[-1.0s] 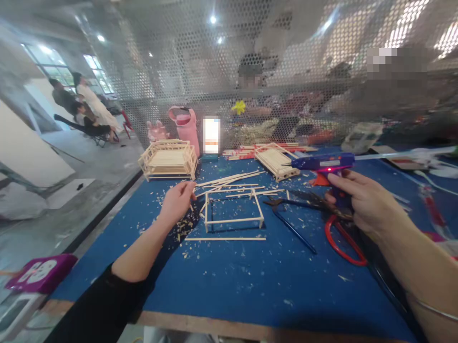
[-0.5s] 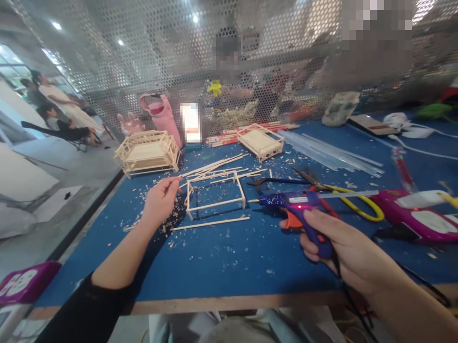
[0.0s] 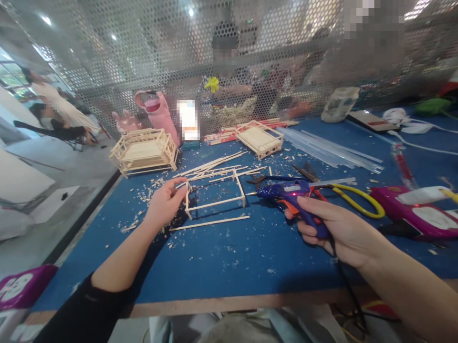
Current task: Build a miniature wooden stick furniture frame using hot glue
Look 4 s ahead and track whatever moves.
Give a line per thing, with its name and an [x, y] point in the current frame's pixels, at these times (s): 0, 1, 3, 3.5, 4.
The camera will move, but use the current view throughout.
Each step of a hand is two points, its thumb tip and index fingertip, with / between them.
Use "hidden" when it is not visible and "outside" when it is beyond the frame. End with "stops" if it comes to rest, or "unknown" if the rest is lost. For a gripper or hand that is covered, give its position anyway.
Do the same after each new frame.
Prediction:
blue hot glue gun: [290, 192] [288, 194] [263, 144] stops
left hand: [189, 186]/[187, 181] [187, 187]/[187, 181] [156, 201]/[166, 187] [176, 234]/[178, 236] [182, 235]/[184, 236]

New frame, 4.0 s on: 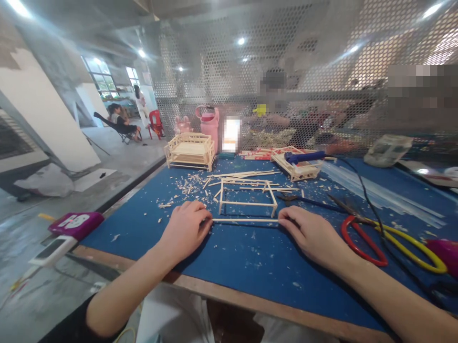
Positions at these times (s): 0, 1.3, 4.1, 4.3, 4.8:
thin wooden stick: [245, 221] [242, 217] hidden [344, 283] [271, 231]
left hand: [210, 219]/[210, 222] [208, 213]/[210, 218] [207, 253]/[215, 263] [242, 260]/[244, 271] [229, 242]/[239, 240]

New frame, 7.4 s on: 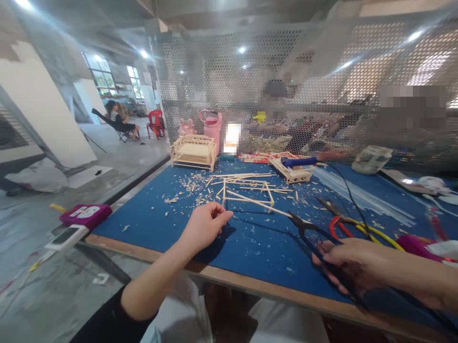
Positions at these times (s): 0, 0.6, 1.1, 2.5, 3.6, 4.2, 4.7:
thin wooden stick: [262, 205] [263, 210] [265, 208] [281, 209] [257, 238] [242, 210] [246, 210]
blue-handled cutting pliers: [320, 245] [310, 233] [308, 228] [305, 225] [289, 196] [298, 202] [298, 202]
left hand: [231, 215]/[224, 223] [211, 186]/[215, 180] [207, 188]/[212, 177] [277, 215]/[280, 232] [251, 237]/[259, 234] [214, 179]/[217, 170] [222, 210]/[221, 185]
right hand: [320, 256]/[319, 266] [312, 246]/[321, 257] [312, 245]/[315, 252] [307, 242]/[302, 244] [285, 199]/[299, 190] [270, 213]/[267, 218] [272, 213]/[271, 217]

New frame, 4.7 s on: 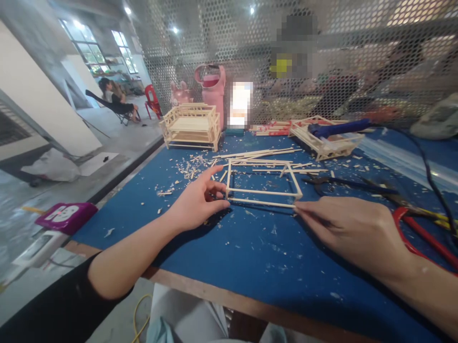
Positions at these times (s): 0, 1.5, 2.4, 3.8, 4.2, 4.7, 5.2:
thin wooden stick: [261, 203] [266, 207] [264, 223] [326, 227] [334, 231] [325, 214] [260, 254]
blue-handled cutting pliers: [336, 184] [336, 184] [350, 206] [393, 249] [398, 247] outside [330, 178]
left hand: [228, 205]/[224, 169] [250, 213]/[256, 214] [281, 220]/[262, 220] [382, 226]/[328, 225] unknown
right hand: [301, 208]/[296, 212] [328, 203]/[341, 174] [341, 220]/[366, 201] [374, 288]/[329, 233] [379, 268]/[351, 244] outside/[381, 296] [327, 187]/[335, 174]

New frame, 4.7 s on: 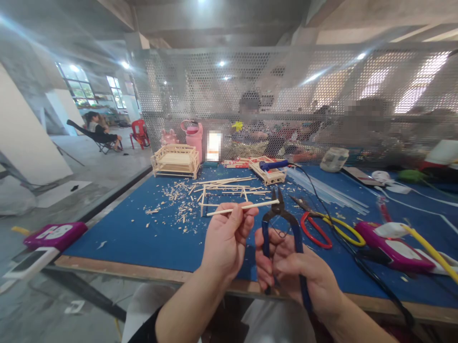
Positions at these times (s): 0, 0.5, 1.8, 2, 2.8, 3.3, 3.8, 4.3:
thin wooden stick: [243, 208] [221, 238] [228, 219] [227, 216] [230, 213] [229, 214] [229, 216] [227, 219]
blue-handled cutting pliers: [283, 238] [271, 197] [281, 199] stops
left hand: [239, 198]/[231, 208] [233, 237]/[224, 240] [207, 220]/[203, 188] [208, 217]/[203, 188] [208, 214]/[205, 191] [209, 213]/[203, 191] [208, 213]/[204, 192] [209, 215]/[207, 196]
right hand: [282, 264]/[264, 241] [269, 204]/[274, 195] [245, 218]/[253, 227] [244, 216]/[251, 225] [253, 217]/[250, 214] [246, 214]/[250, 218] [255, 219]/[261, 220] [245, 223]/[249, 229]

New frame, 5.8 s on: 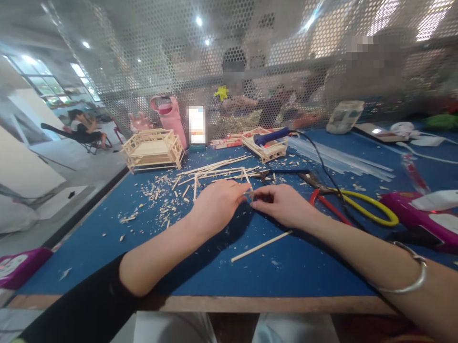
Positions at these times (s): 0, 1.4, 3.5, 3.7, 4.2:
left hand: [243, 197]/[248, 194] [248, 195]/[253, 196] [182, 217]/[182, 213] [226, 251]/[227, 246] [260, 246]/[260, 249]
right hand: [253, 204]/[251, 206] [254, 200]/[252, 205] [308, 150]/[324, 172] [297, 180]/[309, 193] [316, 194]/[314, 196]

